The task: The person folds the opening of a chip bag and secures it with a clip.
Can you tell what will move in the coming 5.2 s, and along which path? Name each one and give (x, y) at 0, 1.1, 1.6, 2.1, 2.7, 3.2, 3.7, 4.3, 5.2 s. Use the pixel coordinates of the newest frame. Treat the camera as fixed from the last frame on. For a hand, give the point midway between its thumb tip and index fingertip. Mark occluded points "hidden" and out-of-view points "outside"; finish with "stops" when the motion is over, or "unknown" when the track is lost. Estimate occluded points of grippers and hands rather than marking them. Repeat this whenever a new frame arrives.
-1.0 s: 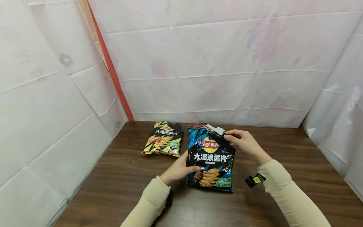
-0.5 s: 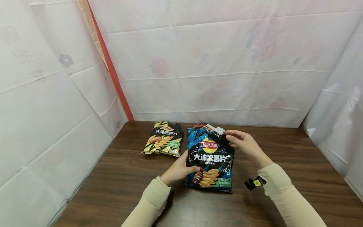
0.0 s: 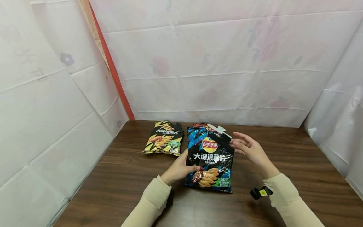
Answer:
blue chip bag with black clip: (210, 160) (210, 160) (213, 160) (222, 159) (237, 157) (246, 154) (253, 151) (258, 148) (259, 145)
left hand: (195, 155) (195, 155) (198, 155) (206, 154) (217, 155) (223, 156) (230, 156) (236, 160) (241, 161)
right hand: (229, 137) (222, 159) (225, 159) (234, 158) (250, 156) (260, 154) (266, 150) (270, 146) (271, 140)

